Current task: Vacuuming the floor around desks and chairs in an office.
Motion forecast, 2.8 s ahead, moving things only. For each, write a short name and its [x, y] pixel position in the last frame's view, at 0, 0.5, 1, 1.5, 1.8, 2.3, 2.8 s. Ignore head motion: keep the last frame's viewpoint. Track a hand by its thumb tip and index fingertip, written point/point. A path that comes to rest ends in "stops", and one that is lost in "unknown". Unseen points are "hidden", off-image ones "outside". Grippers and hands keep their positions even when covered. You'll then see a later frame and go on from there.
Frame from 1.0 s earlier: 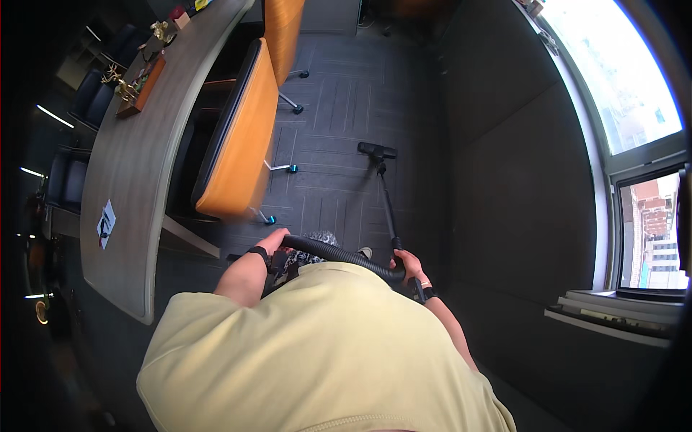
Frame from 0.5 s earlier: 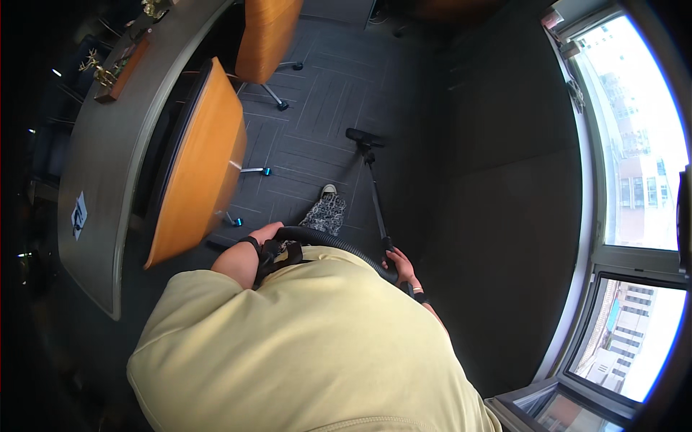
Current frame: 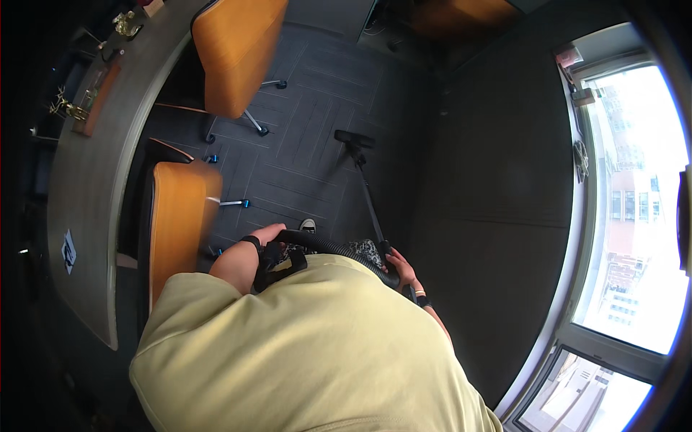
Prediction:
black vacuum cleaner wand with hose: [374, 216] [408, 144] [481, 108] [493, 117] [513, 102] [573, 71] hidden
plastic tea bottle with white cap: [585, 97] [585, 97] [585, 97] [585, 97] [586, 97] [605, 77] [536, 65]
left hand: [285, 230]/[286, 236] [316, 178]/[321, 186] [472, 69]/[472, 68] [601, 85]/[605, 81] [605, 107]/[605, 103] [614, 82]/[619, 78] [556, 50]/[556, 44]
right hand: [389, 256]/[388, 247] [426, 167]/[422, 160] [496, 127]/[490, 124] [513, 135]/[511, 138] [528, 118]/[527, 121] [591, 82]/[615, 95] [538, 64]/[541, 49]

